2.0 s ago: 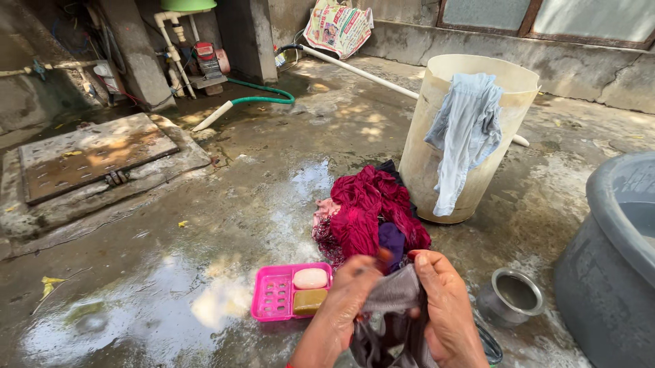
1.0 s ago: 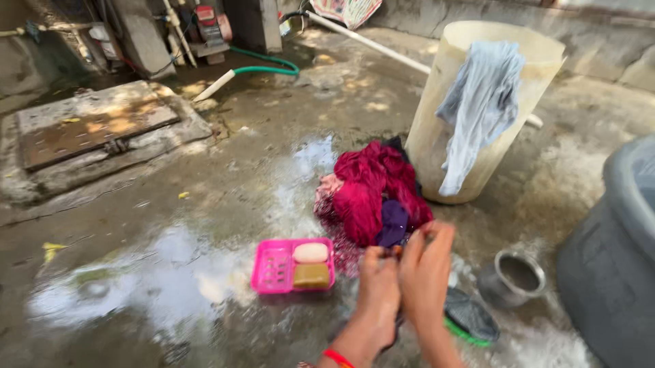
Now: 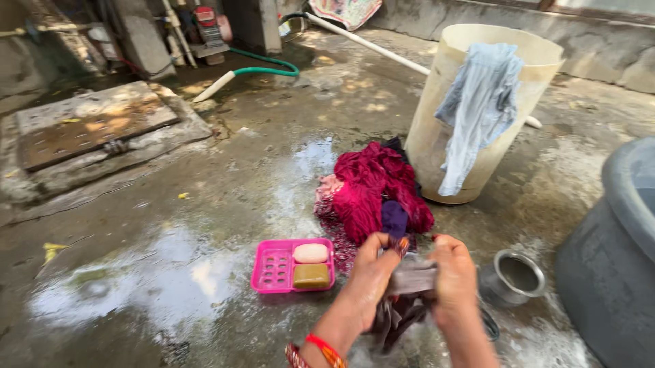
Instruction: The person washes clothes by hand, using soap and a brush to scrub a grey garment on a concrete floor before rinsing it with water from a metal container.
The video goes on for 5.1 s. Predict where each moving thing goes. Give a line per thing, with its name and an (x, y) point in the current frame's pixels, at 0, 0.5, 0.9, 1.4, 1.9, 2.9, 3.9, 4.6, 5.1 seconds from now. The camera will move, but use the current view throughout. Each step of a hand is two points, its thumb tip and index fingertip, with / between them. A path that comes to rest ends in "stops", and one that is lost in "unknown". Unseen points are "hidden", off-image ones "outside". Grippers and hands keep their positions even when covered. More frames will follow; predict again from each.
small dark grey garment: (406, 296) (409, 297) (385, 274) (389, 296) (394, 319) (418, 282) hidden (421, 312) (420, 353)
left hand: (402, 253)/(403, 247) (388, 263)/(391, 255) (390, 244)/(391, 246) (383, 264)/(391, 268) (390, 231)/(386, 230) (411, 252)/(401, 246) (460, 256)/(446, 277) (400, 250)/(412, 272) (411, 308)/(411, 302)
right hand: (440, 238)/(440, 236) (478, 237)/(460, 241) (407, 245)/(406, 268) (401, 252)/(404, 276) (414, 258)/(390, 270) (424, 259)/(403, 257) (441, 258)/(435, 267) (449, 297)/(429, 328) (435, 311)/(430, 305)

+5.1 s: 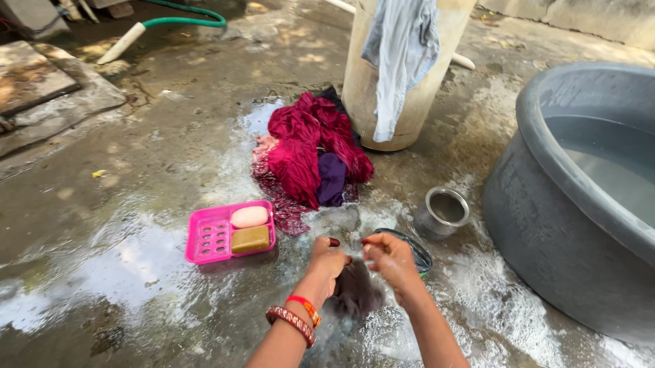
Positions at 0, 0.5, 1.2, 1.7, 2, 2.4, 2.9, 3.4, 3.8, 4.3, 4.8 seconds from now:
small dark grey garment: (356, 290) (377, 292) (367, 288) (364, 239) (346, 271) (341, 255) (353, 247) (354, 204) (364, 221) hidden hidden
small steel pot: (441, 214) (435, 213) (398, 225) (394, 209) (367, 221) (394, 214) (412, 207) stops
left hand: (347, 251)/(346, 245) (373, 289)/(368, 272) (362, 258)/(369, 244) (376, 244)/(355, 227) (352, 276)/(344, 262) (345, 257)/(335, 250) (334, 221)/(339, 222) (350, 210)/(351, 199) (374, 213)/(353, 199) (383, 167)/(373, 176) (347, 154)/(350, 187)
right hand: (367, 250)/(363, 245) (412, 231)/(433, 214) (415, 250)/(409, 241) (404, 234)/(404, 224) (393, 239)/(384, 231) (390, 227)/(397, 221) (374, 213)/(374, 214) (366, 193)/(351, 196) (374, 193)/(347, 191) (380, 156)/(363, 161) (365, 188)/(357, 196)

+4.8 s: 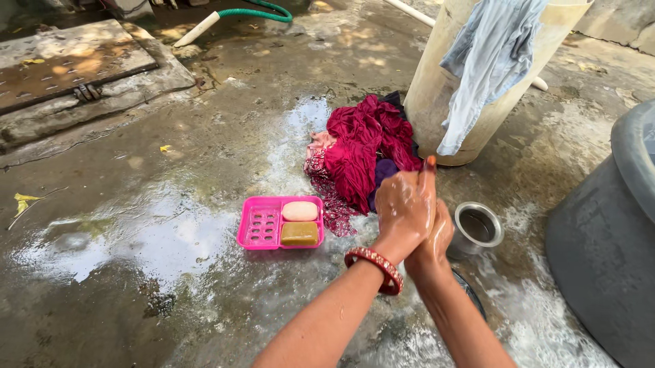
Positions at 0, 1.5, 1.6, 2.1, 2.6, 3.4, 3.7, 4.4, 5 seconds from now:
small dark grey garment: hidden (345, 149) (347, 154) (312, 174) stops
pale blue-grey shirt: (492, 60) (492, 60) (492, 60) (492, 60) (491, 36) (525, 4) outside (499, 17) (408, 121)
left hand: (432, 160)/(425, 194) (320, 119)/(330, 124) (317, 113)/(325, 115) (367, 148)/(381, 158) (464, 64)/(470, 65) outside outside outside outside
right hand: (433, 198)/(423, 204) (401, 127)/(390, 130) (405, 123)/(395, 121) (386, 170)/(382, 173) (467, 62)/(528, 30) outside outside outside outside

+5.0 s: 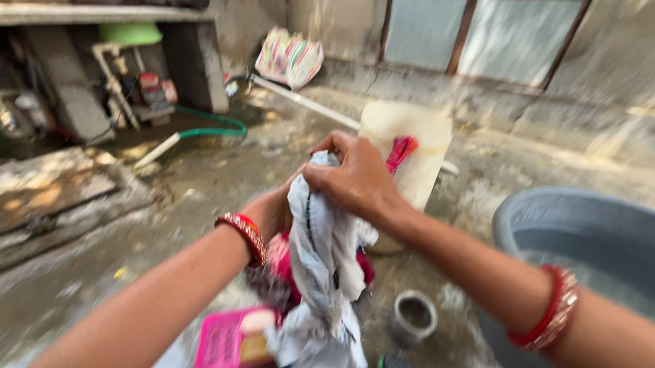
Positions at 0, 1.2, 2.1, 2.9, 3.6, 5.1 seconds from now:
pale blue-grey shirt: (324, 271) outside outside outside outside outside
left hand: (330, 167)/(362, 185) outside (352, 298)/(339, 274) (335, 331)/(333, 286) (261, 246)/(268, 245) (249, 349)/(275, 336)
right hand: (314, 173)/(319, 162) outside (408, 230)/(401, 215) (350, 327)/(349, 304) (385, 250)/(388, 236) outside

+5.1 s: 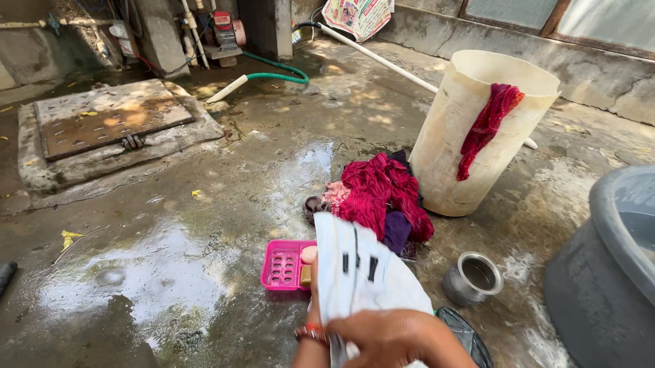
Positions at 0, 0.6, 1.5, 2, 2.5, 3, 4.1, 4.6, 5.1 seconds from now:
pale blue-grey shirt: (366, 283) (359, 295) (373, 281) (373, 288) (381, 299) (383, 302) (385, 326) (382, 323) (370, 321)
yellow-brown soap bar: (306, 275) (306, 275) hidden hidden hidden (301, 255) (397, 249) (430, 266) (409, 298)
left hand: (323, 248)/(348, 242) (337, 289)/(357, 277) (321, 291)/(340, 284) (326, 296)/(345, 289) (339, 300)/(360, 293) (333, 296)/(353, 292) (366, 276)/(389, 275) (363, 275)/(380, 270) (353, 268)/(371, 265)
right hand: (341, 365)/(332, 327) (372, 267)/(369, 263) (309, 275)/(291, 261) (288, 271)/(287, 260) (284, 268)/(295, 252) (299, 268)/(298, 256) (381, 257)/(386, 244) (405, 275)/(408, 256) (387, 290)/(389, 282)

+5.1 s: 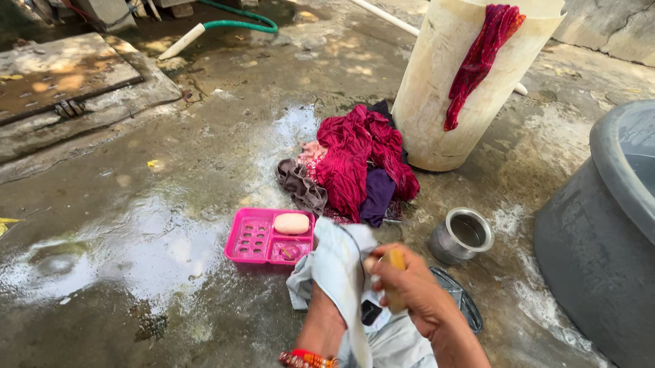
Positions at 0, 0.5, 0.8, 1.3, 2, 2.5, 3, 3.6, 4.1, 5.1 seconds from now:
pale blue-grey shirt: (353, 298) (357, 298) (357, 308) (369, 328) (390, 294) (398, 315) (383, 292) (372, 306) (377, 296) (369, 303)
yellow-brown soap bar: (394, 276) (362, 254) (376, 221) (413, 279) (486, 273) (515, 270) (426, 271) (358, 271) (356, 274) (391, 301)
left hand: (333, 240)/(353, 236) (337, 257)/(372, 250) (332, 257)/(366, 259) (358, 275)/(376, 244) (419, 359)/(387, 304) (336, 325)/(320, 327) (352, 330)/(333, 302) (338, 306)/(360, 304) (338, 306)/(364, 299) (359, 293)/(362, 281)
right hand: (370, 265)/(373, 255) (346, 252)/(368, 231) (357, 226)/(367, 215) (390, 317)/(374, 266) (479, 213)/(477, 200) (514, 213)/(510, 216) (339, 308)/(343, 292) (346, 280)/(356, 264) (350, 274)/(365, 266) (398, 277)/(386, 279)

